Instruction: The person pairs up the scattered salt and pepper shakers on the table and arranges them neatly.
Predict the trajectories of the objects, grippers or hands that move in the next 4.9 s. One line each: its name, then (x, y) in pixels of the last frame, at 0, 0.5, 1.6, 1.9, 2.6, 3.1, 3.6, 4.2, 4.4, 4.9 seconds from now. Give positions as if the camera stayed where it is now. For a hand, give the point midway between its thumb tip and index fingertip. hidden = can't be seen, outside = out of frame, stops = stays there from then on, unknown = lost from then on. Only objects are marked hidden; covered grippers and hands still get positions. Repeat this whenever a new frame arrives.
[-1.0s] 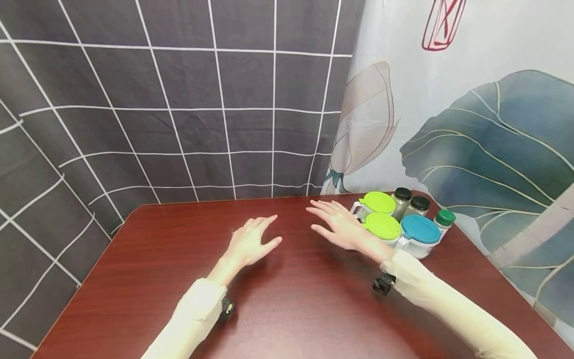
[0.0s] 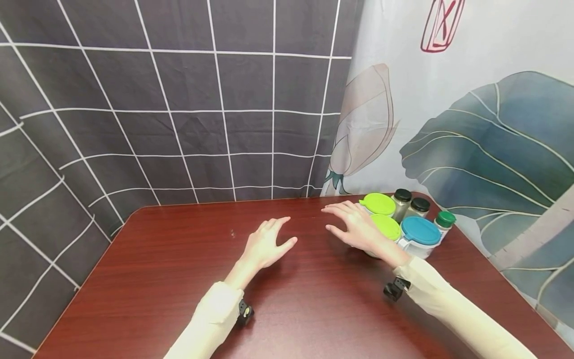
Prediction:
left hand: (296, 229) (300, 229) (313, 230) (318, 229) (328, 228) (335, 226) (341, 225) (348, 226) (351, 225) (355, 228)
right hand: (328, 219) (332, 219) (345, 216) (351, 215) (363, 212) (368, 212) (372, 209) (383, 208) (387, 209) (397, 205)

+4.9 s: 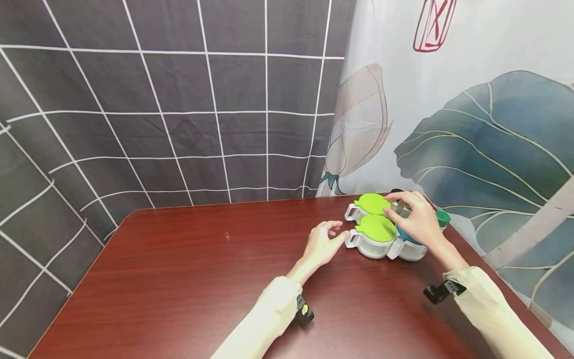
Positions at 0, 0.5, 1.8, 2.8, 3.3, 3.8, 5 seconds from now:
left hand: (350, 229) (354, 228) (363, 230) (366, 231) stops
right hand: (392, 206) (401, 204) (416, 200) (421, 197) (421, 197) (424, 197) (426, 198)

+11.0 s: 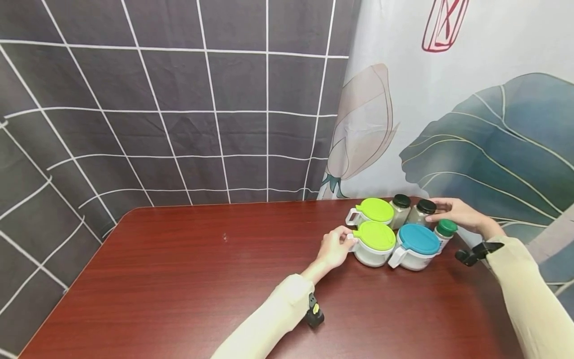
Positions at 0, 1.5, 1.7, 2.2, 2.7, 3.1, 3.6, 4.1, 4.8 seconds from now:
white seasoning pot with lime-green lid: (375, 243) (372, 242) (372, 241) (370, 241) (368, 240) (366, 241) (364, 240) (360, 240) (355, 238)
glass shaker with black cap: (422, 213) (431, 211) (432, 210) (432, 209) (433, 206) (432, 205) (431, 204) (428, 203) (422, 203)
left hand: (361, 238) (358, 238) (358, 238) (356, 238) (353, 238) (351, 237) (348, 237) (344, 237) (340, 235)
right hand: (432, 213) (443, 207) (444, 206) (445, 203) (445, 201) (444, 201) (442, 199) (441, 198) (435, 197)

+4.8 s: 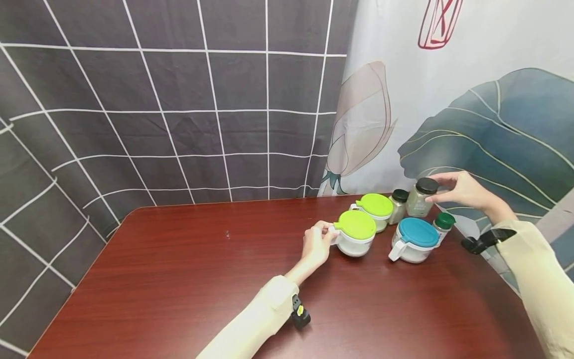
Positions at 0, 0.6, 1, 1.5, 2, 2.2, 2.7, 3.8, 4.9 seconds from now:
white seasoning pot with lime-green lid: (355, 232) (352, 232) (350, 231) (346, 231) (343, 230) (341, 230) (337, 229) (329, 228) (316, 226)
glass shaker with black cap: (421, 197) (417, 197) (412, 196) (406, 197) (403, 197) (401, 199) (397, 199) (385, 199) (371, 202)
left hand: (341, 230) (338, 230) (336, 229) (331, 229) (328, 228) (327, 228) (323, 228) (315, 226) (302, 225)
right hand: (433, 191) (428, 190) (424, 189) (418, 190) (414, 190) (413, 191) (408, 191) (395, 192) (379, 196)

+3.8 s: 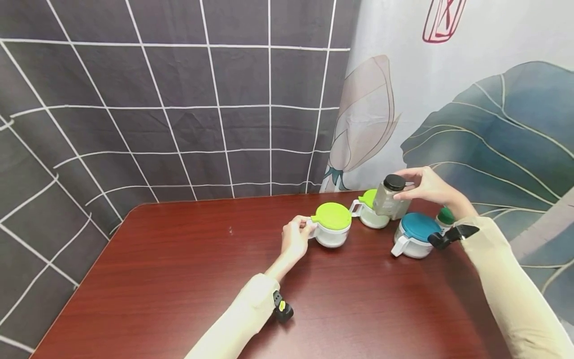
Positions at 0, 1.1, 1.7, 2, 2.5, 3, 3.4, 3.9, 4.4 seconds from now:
white seasoning pot with lime-green lid: (332, 224) (319, 222) (312, 223) (307, 222) (302, 222) (296, 221) (292, 222) (287, 221) (281, 222)
glass shaker with black cap: (388, 195) (374, 198) (362, 199) (357, 202) (350, 204) (343, 204) (337, 203) (329, 204) (320, 205)
left hand: (318, 223) (305, 222) (297, 222) (292, 222) (288, 221) (281, 221) (277, 221) (272, 221) (265, 223)
right hand: (398, 188) (382, 192) (370, 193) (366, 196) (358, 198) (349, 199) (344, 198) (334, 198) (326, 199)

